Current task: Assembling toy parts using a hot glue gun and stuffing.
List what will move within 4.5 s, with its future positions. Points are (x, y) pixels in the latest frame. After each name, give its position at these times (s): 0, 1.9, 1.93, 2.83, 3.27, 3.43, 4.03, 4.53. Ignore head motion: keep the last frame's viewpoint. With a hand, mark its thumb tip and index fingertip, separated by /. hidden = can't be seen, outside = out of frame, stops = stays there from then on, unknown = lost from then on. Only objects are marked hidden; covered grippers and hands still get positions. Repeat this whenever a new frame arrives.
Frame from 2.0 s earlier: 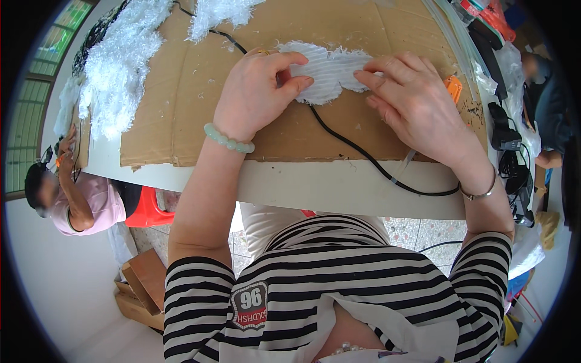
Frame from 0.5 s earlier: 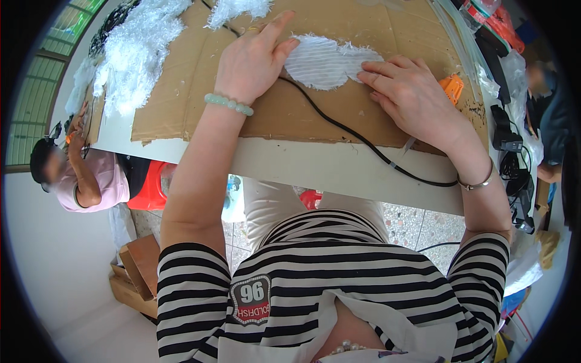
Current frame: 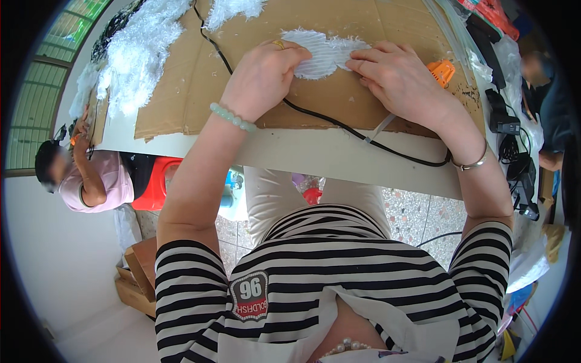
left hand: (290, 62)/(303, 56) (306, 66)/(309, 60) (306, 66)/(309, 60) (306, 70)/(307, 62) (306, 71)/(305, 65) (306, 71)/(305, 65) (306, 71)/(305, 66) (309, 72)/(309, 68)
right hand: (371, 79)/(357, 64) (370, 75)/(344, 63) (371, 75)/(345, 64) (388, 38)/(374, 23) (392, 42)/(377, 40) (394, 48)/(380, 47) (394, 42)/(378, 38) (337, 1)/outside

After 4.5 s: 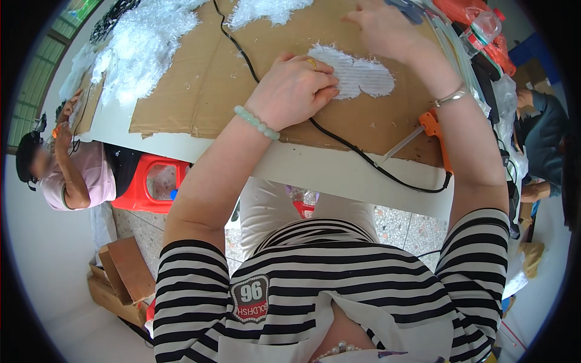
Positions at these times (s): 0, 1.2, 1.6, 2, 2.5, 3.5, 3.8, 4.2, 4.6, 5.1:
orange hot glue gun: (433, 125) (433, 125) (433, 125) (433, 125) (433, 125) (470, 114) (452, 98) (435, 87) (428, 86) (420, 81)
left hand: (331, 90)/(330, 85) (363, 351)/(385, 336) outside unknown
right hand: (367, 26)/(347, 15) outside (471, 360)/(483, 356) outside outside/(483, 360) (467, 132)/(463, 126) (464, 125)/(440, 109) (448, 99)/(427, 105) (440, 99)/(422, 107) (431, 93)/(415, 104)

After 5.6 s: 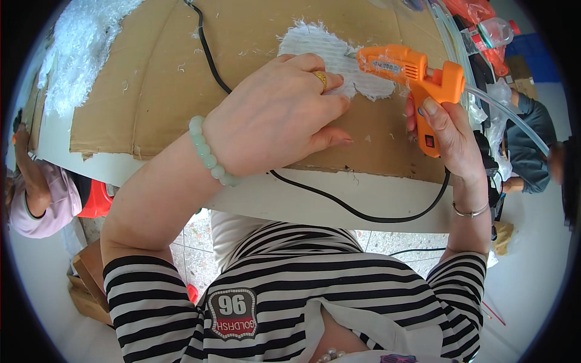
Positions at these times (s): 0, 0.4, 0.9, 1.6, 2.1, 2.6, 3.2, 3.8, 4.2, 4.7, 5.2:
orange hot glue gun: (421, 78) (414, 70) (407, 65) (383, 43) (407, 60) (397, 49) (379, 43) (377, 43) (439, 64) (458, 95) (457, 121)
left hand: (333, 138)/(339, 104) (330, 137)/(335, 104) (330, 136)/(333, 104) (330, 138)/(333, 105) (328, 138)/(333, 107) (328, 137)/(332, 105) (328, 137)/(332, 105) (335, 133)/(323, 109) (334, 133)/(326, 108) (337, 116)/(330, 95) (338, 107)/(326, 90)
right hand: (430, 100)/(406, 91) (424, 94)/(402, 87) (419, 88)/(397, 86) (391, 67)/(387, 83) (424, 82)/(403, 85) (404, 73)/(394, 82) (386, 71)/(379, 76) (382, 69)/(378, 79) (449, 86)/(417, 83) (464, 107)/(419, 99) (457, 129)/(424, 124)

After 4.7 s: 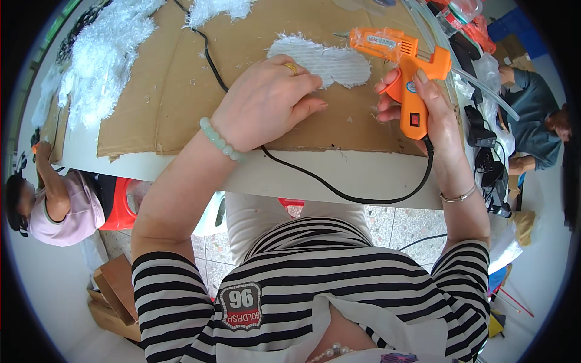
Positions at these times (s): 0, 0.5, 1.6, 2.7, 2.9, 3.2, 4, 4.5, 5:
orange hot glue gun: (409, 58) (421, 84) (427, 79) (421, 83) (413, 83) (412, 83) (410, 83) (395, 71) (348, 49)
left hand: (320, 105)/(312, 89) (319, 97)/(308, 85) (347, 47)/(340, 49) (290, 28)/(305, 23) (298, 35)/(323, 30) (298, 51)/(322, 50) (277, 48)/(306, 39) (273, 39)/(299, 28) (306, 128)/(294, 117)
right hand: (425, 70)/(388, 77) (428, 94)/(403, 100) (435, 90)/(407, 96) (432, 95)/(401, 98) (424, 96)/(394, 101) (423, 95)/(394, 100) (420, 97)/(390, 100) (407, 84)/(376, 85) (351, 60)/(339, 74)

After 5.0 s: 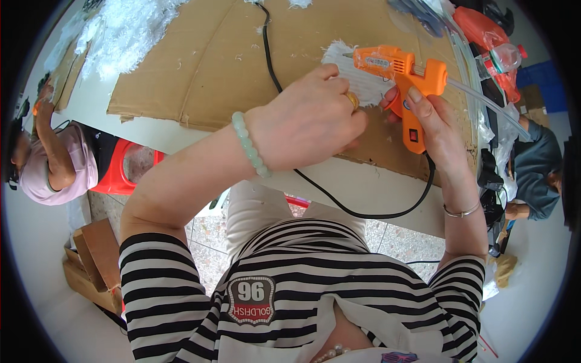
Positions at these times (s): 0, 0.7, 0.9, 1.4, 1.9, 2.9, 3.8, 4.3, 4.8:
orange hot glue gun: (409, 74) (406, 68) (405, 69) (402, 77) (405, 82) (423, 70) (440, 73) stops
left hand: (348, 136)/(339, 122) (347, 139)/(343, 120) (348, 138)/(343, 119) (351, 136)/(338, 120) (351, 133)/(339, 119) (307, 42)/(313, 41) (328, 38)/(332, 41) (299, 26)/(304, 25) (328, 64)/(332, 62)
right hand: (413, 87)/(391, 93) (412, 77)/(390, 89) (411, 81)/(390, 91) (409, 90)/(390, 105) (412, 96)/(395, 106) (434, 79)/(412, 86) (446, 81)/(427, 87) (445, 78)/(427, 91) (443, 79)/(423, 94)

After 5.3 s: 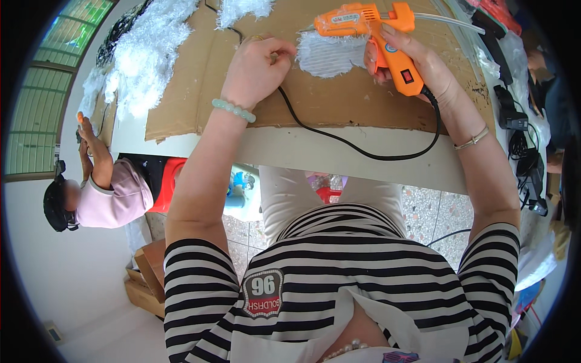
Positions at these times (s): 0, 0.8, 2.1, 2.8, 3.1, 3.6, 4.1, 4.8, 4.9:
orange hot glue gun: (376, 27) (363, 40) (358, 42) (383, 59) (373, 55) (397, 62) (415, 58) (408, 59) (409, 61)
left hand: (286, 56)/(291, 54) (299, 55)/(296, 54) stops
right hand: (385, 27)/(375, 57) (356, 41)/(355, 56) (350, 51)/(356, 62) (377, 67)/(374, 71) (369, 58)/(369, 74) (396, 68)/(396, 82) (413, 68)/(408, 79) (404, 74)/(409, 87) (404, 76)/(410, 89)

